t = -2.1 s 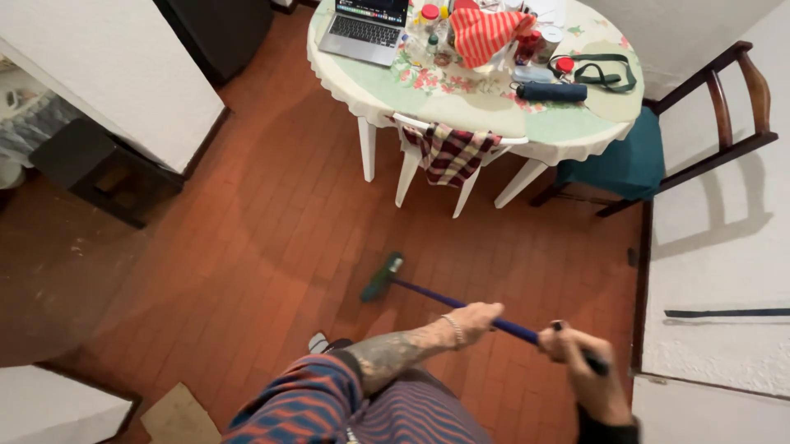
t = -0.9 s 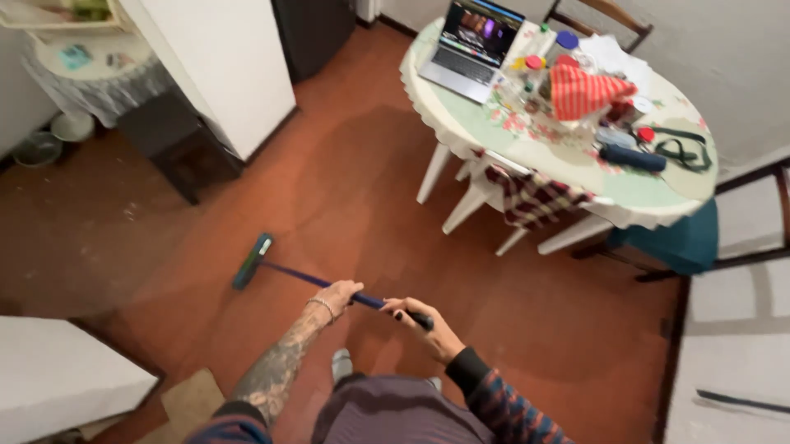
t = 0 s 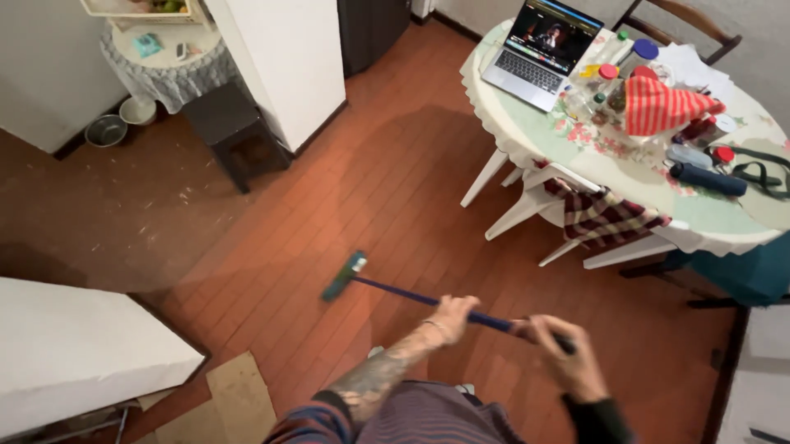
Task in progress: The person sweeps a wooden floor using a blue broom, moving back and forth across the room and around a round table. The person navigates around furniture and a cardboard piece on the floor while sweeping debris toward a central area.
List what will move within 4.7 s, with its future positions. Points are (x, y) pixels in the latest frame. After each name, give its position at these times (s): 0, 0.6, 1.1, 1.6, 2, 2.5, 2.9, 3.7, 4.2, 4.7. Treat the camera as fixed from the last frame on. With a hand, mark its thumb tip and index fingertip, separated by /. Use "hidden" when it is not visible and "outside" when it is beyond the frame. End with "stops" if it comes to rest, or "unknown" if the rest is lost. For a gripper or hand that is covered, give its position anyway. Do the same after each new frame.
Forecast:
blue-handled broom: (426, 300) (409, 291) (469, 318) (611, 367) (549, 338) (487, 317) (580, 360) (566, 342) (392, 311) (274, 343)
left hand: (463, 315)/(476, 306) (448, 312)/(453, 305) (495, 338)/(496, 332) (648, 392)/(648, 382) (580, 362)/(575, 356) (500, 335)/(506, 332) (609, 393)/(604, 379) (597, 368)/(601, 363) (434, 324)/(431, 311) (357, 332)/(357, 335)
right hand: (528, 320)/(513, 330) (531, 317)/(513, 326) (592, 344)/(574, 357) (774, 376)/(768, 418) (695, 386)/(702, 400) (587, 355)/(574, 362) (711, 407)/(705, 435) (723, 394)/(702, 410) (500, 317)/(493, 335) (381, 332)/(381, 345)

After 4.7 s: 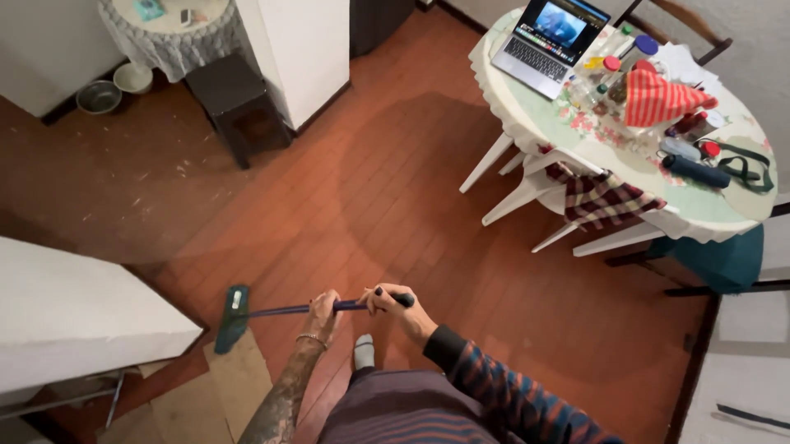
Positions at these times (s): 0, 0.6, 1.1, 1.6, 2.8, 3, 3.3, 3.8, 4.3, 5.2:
blue-handled broom: (299, 308) (451, 321) (591, 380) (532, 393) (785, 443) outside outside outside outside outside
left hand: (375, 305)/(374, 310) (513, 346)/(513, 336) (590, 400)/(601, 390) (535, 400)/(539, 386) outside outside outside outside outside outside
right hand: (405, 301)/(404, 313) (576, 346)/(567, 367) (773, 436)/outside (675, 428)/outside outside outside outside outside outside outside

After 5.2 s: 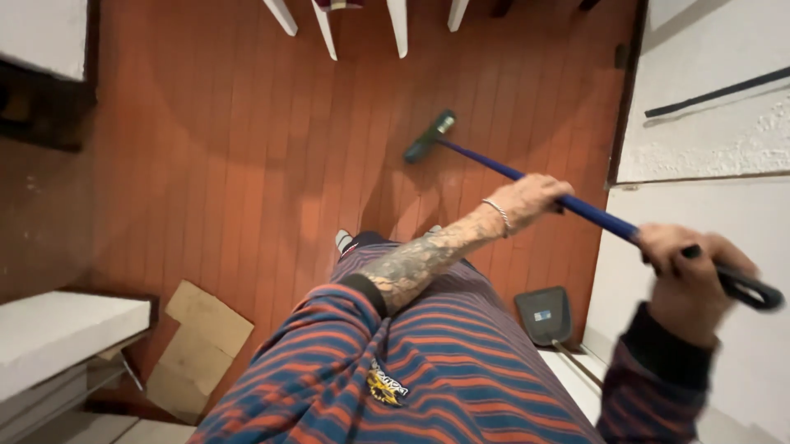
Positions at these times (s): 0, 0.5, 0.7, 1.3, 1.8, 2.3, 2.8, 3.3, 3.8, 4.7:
blue-handled broom: (509, 171) (422, 168) (445, 182) (528, 216) (474, 195) (477, 186) (476, 287) (495, 292) (504, 206) (318, 219)
left hand: (563, 210)/(567, 200) (467, 185)/(472, 174) (486, 203)/(493, 188) (588, 241)/(586, 232) (532, 223)/(527, 210) (483, 232)/(491, 222) (475, 353)/(473, 347) (488, 365)/(488, 354) (492, 258)/(498, 251) (358, 274)/(351, 263)
right hand: (678, 244)/(678, 271) (559, 173)/(553, 205) (582, 186)/(587, 231) (721, 238)/(710, 292) (660, 273)/(641, 307) (491, 277)/(481, 280) (486, 410)/(474, 401) outside (475, 299)/(474, 311) (264, 281)/(286, 320)

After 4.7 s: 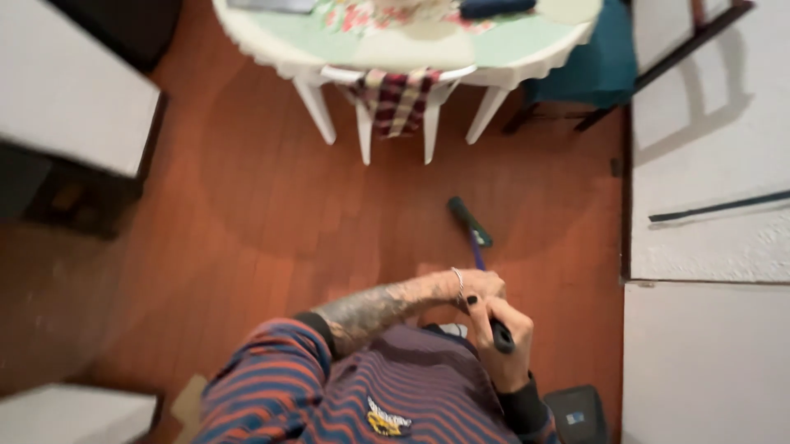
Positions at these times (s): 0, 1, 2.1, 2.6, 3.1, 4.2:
blue-handled broom: (479, 259) (612, 264) (392, 330) (439, 333) (474, 327) (391, 317)
left hand: (488, 321)/(481, 309) (610, 266)/(602, 263) (455, 300)/(446, 302) (512, 314)/(507, 305) (546, 327)/(533, 316) (458, 311)/(450, 299)
right hand: (476, 299)/(496, 336) (635, 243)/(644, 268) (486, 345)/(494, 357) (585, 381)/(576, 380) (636, 387)/(620, 375) (529, 358)/(510, 332)

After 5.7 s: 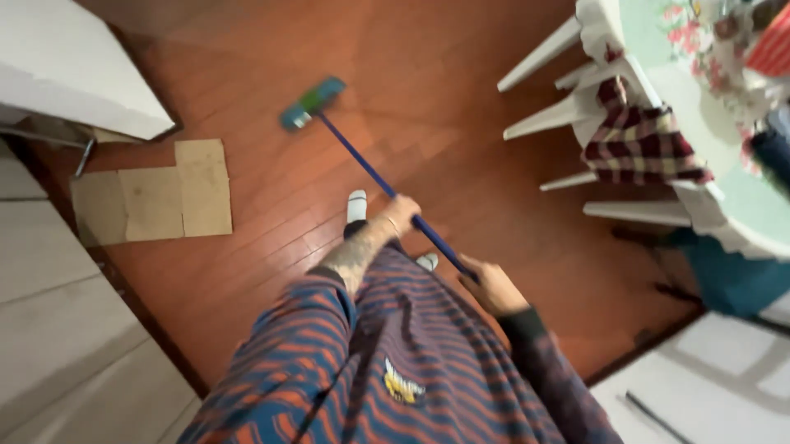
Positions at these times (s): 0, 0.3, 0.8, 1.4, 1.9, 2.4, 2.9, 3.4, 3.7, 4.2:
blue-handled broom: (383, 184) (351, 147) (347, 121) (360, 115) (357, 128) (304, 86) (311, 104) (292, 97) (276, 69) (316, 103)
left hand: (414, 224)/(419, 216) (377, 189)/(384, 178) (373, 167)/(378, 161) (372, 161)/(381, 154) (375, 169)/(382, 168) (333, 137)/(336, 132) (356, 154)/(361, 148) (346, 148)/(343, 137) (332, 117)/(325, 105) (369, 144)/(367, 136)
right hand: (457, 277)/(450, 252) (431, 222)/(425, 200) (409, 187)/(411, 177) (420, 198)/(418, 182) (410, 198)/(407, 191) (359, 151)/(357, 143) (367, 169)/(373, 158) (334, 146)/(340, 150) (336, 113)/(337, 109) (396, 156)/(398, 140)

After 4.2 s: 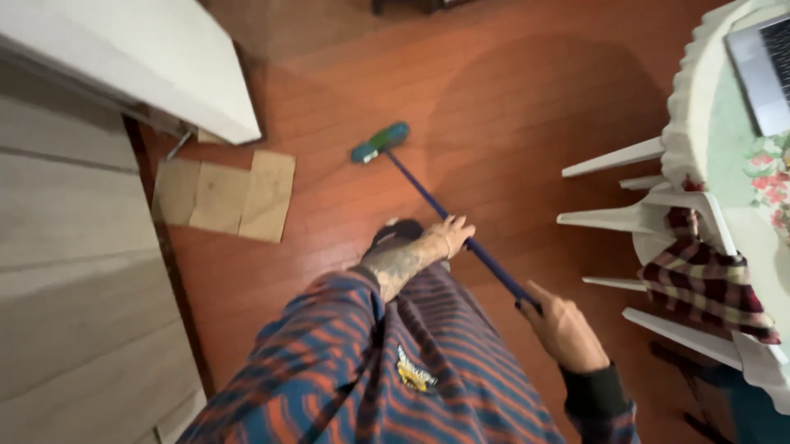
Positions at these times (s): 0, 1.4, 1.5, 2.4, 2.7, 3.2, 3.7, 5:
blue-handled broom: (438, 208) (358, 101) (365, 99) (395, 71) (354, 84) (347, 62) (365, 37) outside
left hand: (466, 246)/(467, 237) (404, 138)/(398, 131) (409, 133)/(404, 128) (440, 97)/(436, 97) (395, 121)/(393, 113) (385, 117)/(389, 101) (380, 85)/(383, 82) (423, 76)/(410, 78)
right hand: (518, 304)/(519, 283) (444, 91)/(447, 96) (454, 79)/(456, 84) (494, 57)/(485, 55) (431, 86)/(434, 84) (423, 72)/(426, 70) (413, 78)/(398, 64) (437, 7)/(441, 37)

